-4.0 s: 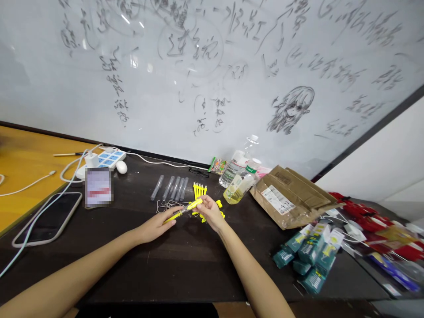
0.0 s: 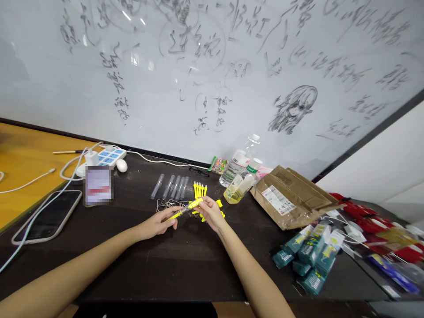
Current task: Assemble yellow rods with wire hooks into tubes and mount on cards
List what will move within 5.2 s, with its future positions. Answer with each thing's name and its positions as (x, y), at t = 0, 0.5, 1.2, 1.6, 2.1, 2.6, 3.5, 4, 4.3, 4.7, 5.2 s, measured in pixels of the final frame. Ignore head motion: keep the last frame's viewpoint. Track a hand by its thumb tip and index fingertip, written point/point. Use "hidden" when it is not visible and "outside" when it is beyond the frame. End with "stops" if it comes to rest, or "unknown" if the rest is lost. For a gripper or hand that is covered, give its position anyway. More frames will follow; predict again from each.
yellow rod in clear tube with yellow cap: (184, 210) (184, 210) (184, 209) (182, 211) (181, 213) (171, 203) (173, 207) (171, 209) (168, 205) (167, 203) (166, 201)
bent wire hook: hidden hidden hidden hidden hidden hidden hidden (182, 209) (177, 208) (175, 210) (174, 212)
left hand: (177, 220)/(183, 208) (177, 221)/(183, 209) (176, 220)/(182, 208) (176, 221)/(182, 208) (176, 221)/(182, 209) (172, 204)/(174, 198) (174, 209)/(176, 202) (172, 203)/(177, 202) (168, 198)/(174, 198) (168, 198)/(173, 198) (166, 198)/(172, 196)
right hand: (200, 203)/(199, 201) (200, 203)/(202, 204) (199, 202)/(199, 200) (198, 204)/(198, 196) (198, 204)/(196, 197) (199, 201)/(197, 194) (190, 204)/(192, 205) (189, 202)/(192, 202) (184, 207)/(187, 207) (180, 211)/(182, 211) (179, 211)/(182, 212)

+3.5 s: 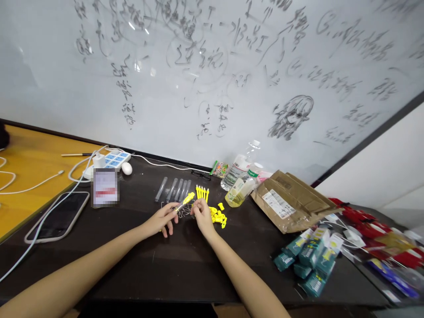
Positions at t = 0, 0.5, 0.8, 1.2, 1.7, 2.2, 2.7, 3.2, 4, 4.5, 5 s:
yellow rod in clear tube with yellow cap: (178, 209) (177, 211) (173, 207) (173, 205) (172, 204) (169, 200) (175, 207) (184, 211) (166, 225) (164, 229) (161, 236)
bent wire hook: hidden (187, 211) (182, 210) (180, 212) (179, 214) (183, 211) (187, 209) (185, 213) (171, 225) (165, 231) (162, 237)
left hand: (179, 211)/(180, 205) (177, 205)/(182, 204) (174, 200)/(179, 201) (173, 200)/(178, 201) (172, 200)/(177, 198) (170, 197)/(173, 197) (178, 207)/(180, 202) (179, 207)/(181, 204) (179, 214)/(181, 202) (179, 217)/(181, 211) (181, 220)/(178, 221)
right hand: (195, 206)/(196, 208) (193, 204)/(196, 205) (189, 209)/(191, 209) (185, 214)/(187, 214) (184, 213)/(187, 215) (188, 213)/(185, 216) (193, 205)/(193, 206) (195, 204)/(194, 202) (183, 215)/(183, 210) (187, 215)/(183, 213) (184, 217)/(180, 217)

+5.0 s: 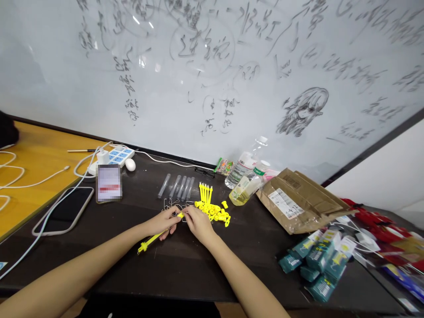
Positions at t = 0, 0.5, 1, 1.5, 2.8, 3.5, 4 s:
right hand: (186, 214)/(182, 214) (184, 214)/(181, 215) (186, 216)/(182, 217) (186, 212)/(188, 207) (184, 212)/(188, 218) (196, 205)/(189, 203) (189, 209)/(185, 207)

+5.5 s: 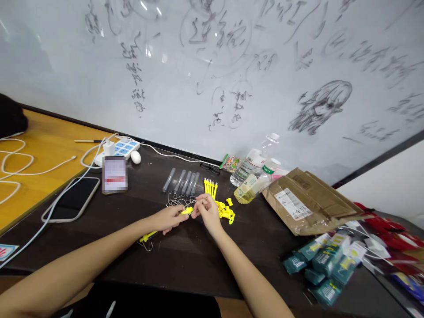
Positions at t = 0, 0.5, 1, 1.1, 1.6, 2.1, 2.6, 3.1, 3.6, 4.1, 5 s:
left hand: (189, 217)/(184, 219) (190, 207)/(185, 217) (188, 206)/(185, 219) (188, 206)/(184, 220) (189, 209)/(186, 222) (189, 210)/(186, 222) (188, 203)/(186, 213) (186, 201)/(185, 217) (185, 202)/(182, 221) (184, 204)/(170, 220) (184, 203)/(171, 221)
right hand: (197, 202)/(199, 201) (196, 203)/(198, 202) (197, 203)/(197, 204) (197, 203)/(196, 204) (196, 207)/(195, 207) (197, 207)/(196, 207) (192, 204)/(200, 202) (188, 205)/(190, 211) (190, 207)/(191, 212) (186, 210)/(187, 215) (187, 209)/(186, 214)

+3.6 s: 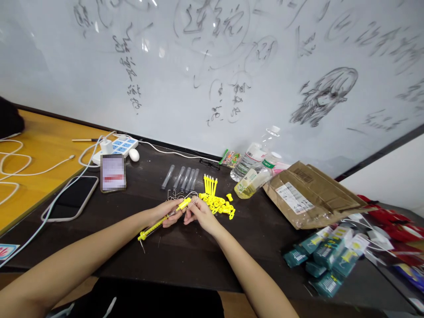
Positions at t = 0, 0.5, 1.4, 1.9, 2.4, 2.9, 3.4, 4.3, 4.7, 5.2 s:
yellow rod in clear tube with yellow cap: (166, 218) (163, 219) (165, 219) (169, 223) (169, 221) (194, 202) (196, 204) (207, 198) (209, 200) (210, 203)
bent wire hook: (164, 222) (162, 222) (163, 223) (168, 225) (167, 224) (192, 205) (194, 207) (203, 202) (204, 206) (204, 211)
left hand: (184, 198)/(182, 217) (183, 200)/(169, 217) (183, 199)/(170, 218) (186, 202)/(186, 212) (188, 206)/(183, 209) (188, 205)/(191, 213) (191, 215)/(194, 215) (191, 220)/(191, 216) (192, 227)/(186, 235) (189, 234)/(183, 241)
right hand: (188, 203)/(190, 208) (185, 206)/(186, 211) (186, 205)/(186, 210) (197, 197)/(192, 200) (187, 208)/(189, 203) (209, 190)/(208, 194) (209, 189)/(203, 192) (220, 186)/(212, 191) (222, 185)/(214, 189) (226, 185)/(218, 189)

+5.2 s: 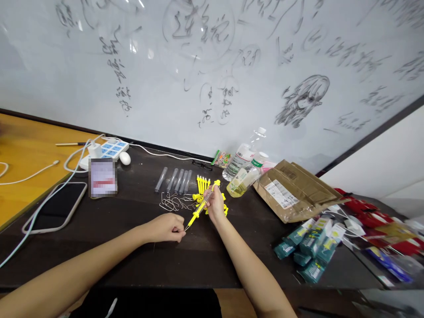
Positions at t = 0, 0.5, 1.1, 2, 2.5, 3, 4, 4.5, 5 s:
yellow rod in clear tube with yellow cap: (204, 203) (204, 202) (203, 203) (189, 193) (186, 187) (157, 163) (190, 192) (194, 202) (198, 199)
bent wire hook: (198, 212) (198, 212) (198, 212) (188, 197) (184, 190) (156, 166) (187, 194) (192, 204) (195, 201)
left hand: (185, 236)/(179, 243) (185, 236)/(178, 245) (185, 237)/(178, 245) (184, 219)/(177, 220) (182, 210)/(182, 210) (158, 183)/(154, 188) (174, 204)/(172, 205) (182, 223)/(181, 220) (185, 218)/(173, 220)
right hand: (218, 185)/(211, 190) (218, 184)/(211, 188) (216, 185)/(209, 189) (185, 204)/(183, 193) (182, 207)/(177, 200) (184, 209)/(178, 200) (205, 193)/(202, 184) (207, 190)/(199, 194) (212, 188)/(203, 192)

